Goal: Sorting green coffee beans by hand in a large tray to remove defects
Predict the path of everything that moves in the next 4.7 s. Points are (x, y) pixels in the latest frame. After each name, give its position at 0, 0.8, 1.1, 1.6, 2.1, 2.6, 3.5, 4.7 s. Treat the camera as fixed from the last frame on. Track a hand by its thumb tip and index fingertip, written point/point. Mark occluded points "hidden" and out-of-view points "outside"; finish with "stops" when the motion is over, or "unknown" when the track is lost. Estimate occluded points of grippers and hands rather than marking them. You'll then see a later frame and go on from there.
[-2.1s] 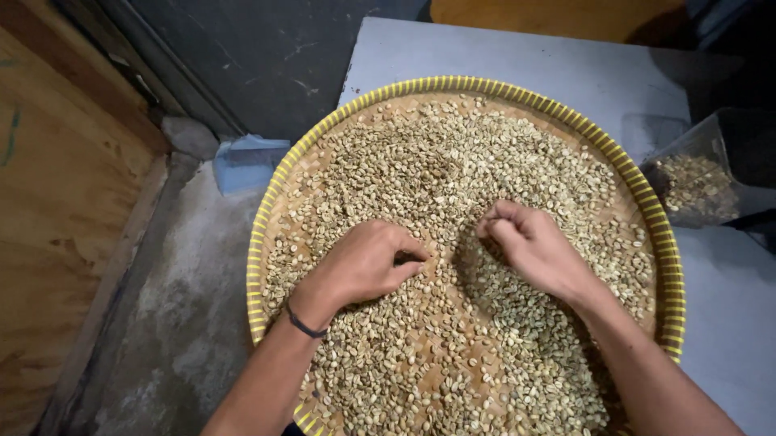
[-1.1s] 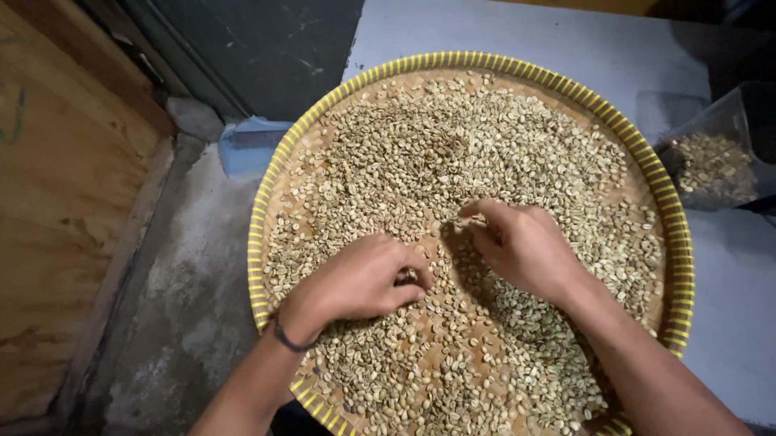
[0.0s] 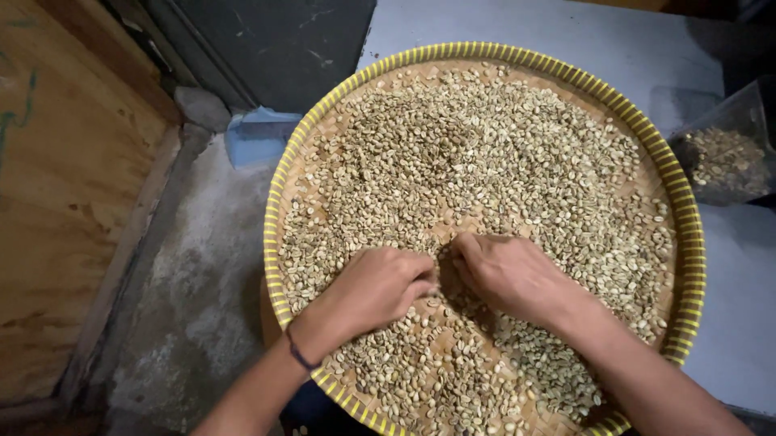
left hand: (426, 291)/(434, 279) (421, 229)/(411, 220) (512, 196)/(505, 192) (431, 168)/(437, 175) (425, 226)/(431, 224) (422, 221)/(433, 209) (431, 214)/(432, 212) (429, 173)/(429, 180)
right hand: (479, 256)/(468, 264) (530, 186)/(531, 182) (556, 177)/(552, 164) (511, 187)/(489, 190) (477, 215)/(456, 205) (462, 231)/(453, 225) (466, 208)/(456, 206) (470, 199)/(456, 180)

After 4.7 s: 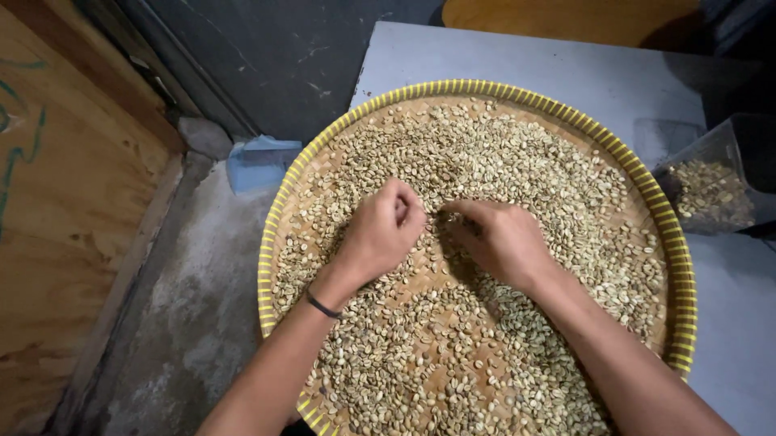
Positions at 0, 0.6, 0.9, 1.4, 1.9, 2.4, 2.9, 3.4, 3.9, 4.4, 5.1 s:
left hand: (418, 211)/(419, 217) (420, 219)/(430, 212) (420, 230)/(422, 228) (427, 225)/(432, 221) (429, 228)/(437, 221) (418, 195)/(423, 204) (419, 224)/(433, 220) (412, 235)/(428, 234) (426, 245)/(436, 243) (528, 216)/(493, 189) (533, 269)/(519, 211)
right hand: (460, 234)/(445, 216) (494, 207)/(499, 217) (486, 215)/(497, 219) (451, 233)/(442, 222) (466, 239)/(460, 230) (458, 239)/(453, 233) (480, 223)/(462, 218) (454, 244)/(450, 233) (494, 203)/(499, 207) (493, 204)/(451, 225) (687, 138)/(695, 185)

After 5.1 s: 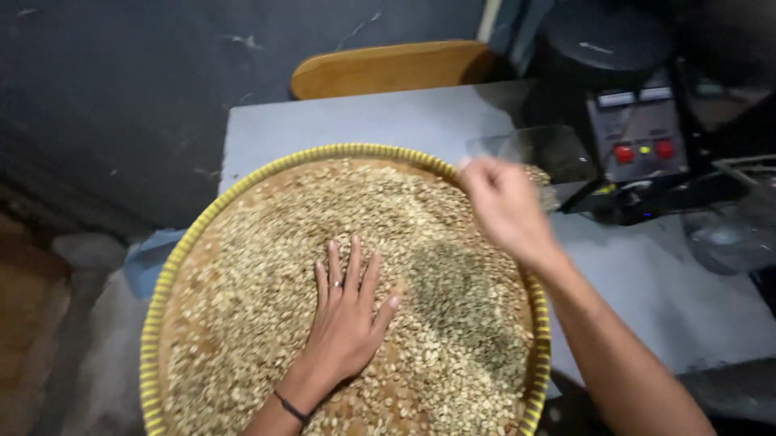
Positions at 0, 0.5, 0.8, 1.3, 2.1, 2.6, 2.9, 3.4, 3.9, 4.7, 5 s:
pile of green coffee beans: (349, 291) (350, 288) (356, 285) (342, 281) (364, 263) (350, 288) (350, 298) (357, 285) (344, 288) (345, 274) (357, 264)
left hand: (397, 297)/(378, 249) (403, 307)/(390, 259) (312, 342)/(249, 308) (279, 334)/(203, 318) (389, 274)/(352, 248) (274, 372)/(263, 411) outside (291, 349)/(308, 335) outside (248, 434)/outside outside
right hand: (463, 164)/(479, 197) (512, 157)/(497, 143) (375, 244)/(373, 232) (344, 278)/(346, 267) (379, 242)/(379, 240) (388, 318)/(379, 314) outside (337, 379)/(302, 361) outside (395, 386)/(370, 406) outside

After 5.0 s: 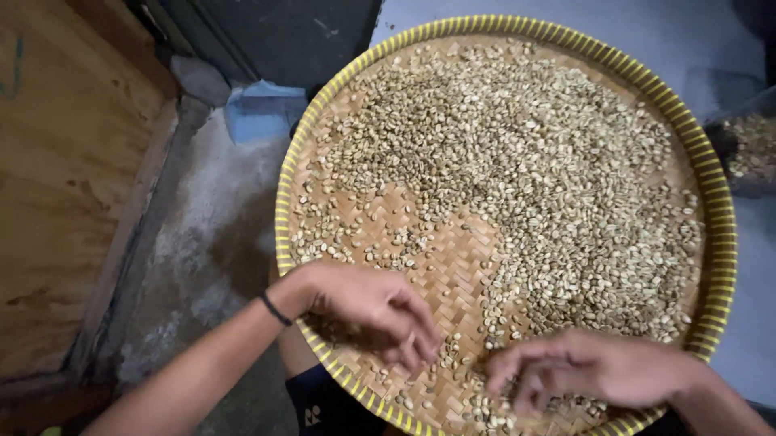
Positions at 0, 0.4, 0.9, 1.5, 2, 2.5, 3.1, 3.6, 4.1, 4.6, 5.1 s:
left hand: (412, 339)/(439, 347) (459, 185)/(482, 180) (443, 279)/(457, 212) (440, 223)/(453, 163) (413, 228)/(415, 167) (420, 209)/(440, 169) (355, 250)/(364, 249) (338, 345)/(318, 342) (329, 322)/(340, 336) (337, 328)/(344, 344) (336, 335)/(348, 345)
right hand: (532, 386)/(489, 387) (547, 193)/(509, 180) outside/(432, 366) (476, 265)/(460, 204) (488, 291)/(466, 234) (381, 336)/(372, 339) (379, 351)/(356, 321) (512, 286)/(510, 283) (500, 317)/(484, 315) (506, 307)/(497, 311) (486, 249)/(471, 242)

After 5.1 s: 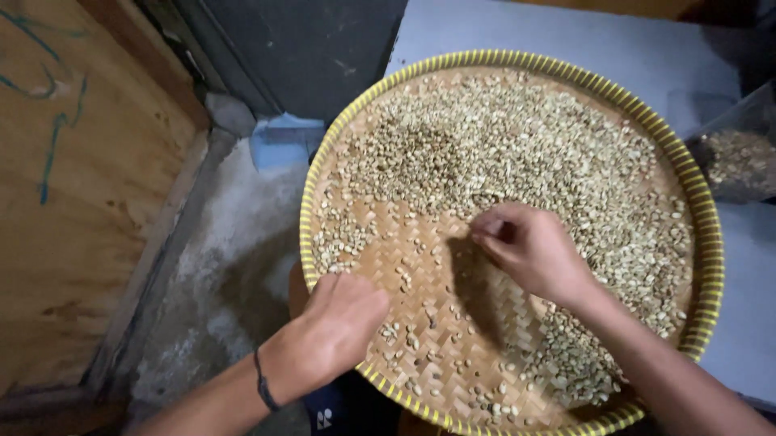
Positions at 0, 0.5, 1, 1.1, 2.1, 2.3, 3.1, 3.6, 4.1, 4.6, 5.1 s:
left hand: (349, 319)/(359, 329) (410, 208)/(405, 203) (428, 197)/(436, 194) (427, 207)/(435, 205) (424, 158)/(430, 155) (447, 176)/(448, 179) (427, 161)/(429, 175) (420, 168)/(432, 176) (436, 190)/(438, 190) (428, 158)/(434, 171) (441, 190)/(445, 187)
right hand: (483, 240)/(470, 235) (445, 218)/(439, 212) (482, 198)/(475, 193) (482, 199)/(479, 192) (493, 176)/(484, 178) (497, 167)/(484, 170) (461, 200)/(451, 188) (484, 205)/(470, 184) (491, 200)/(475, 187) (477, 218)/(472, 212) (481, 210)/(480, 209)

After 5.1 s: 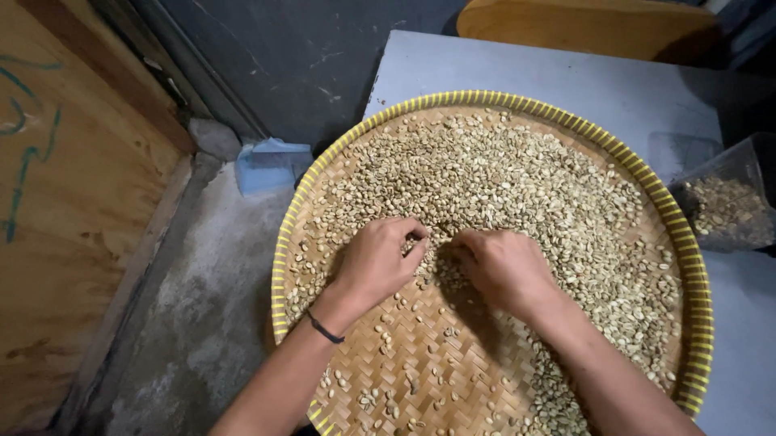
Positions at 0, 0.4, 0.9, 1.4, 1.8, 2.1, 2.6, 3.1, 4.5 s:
pile of green coffee beans: (507, 218) (507, 218) (507, 218) (507, 218) (492, 235) (501, 228) (503, 226) (506, 226) (489, 237)
left hand: (422, 248)/(426, 243) (428, 239)/(424, 238) (479, 236)/(474, 224) (495, 205)/(484, 162) (548, 333)/(557, 276) (543, 337)/(567, 281) (490, 236)/(503, 196) (465, 233)/(478, 192) (455, 327)/(452, 258)
right hand: (464, 265)/(463, 262) (486, 241)/(477, 245) (485, 224)/(451, 237) (517, 216)/(550, 261) outside (732, 208)/(727, 170) (500, 244)/(497, 190) (527, 234)/(516, 193) (475, 326)/(473, 257)

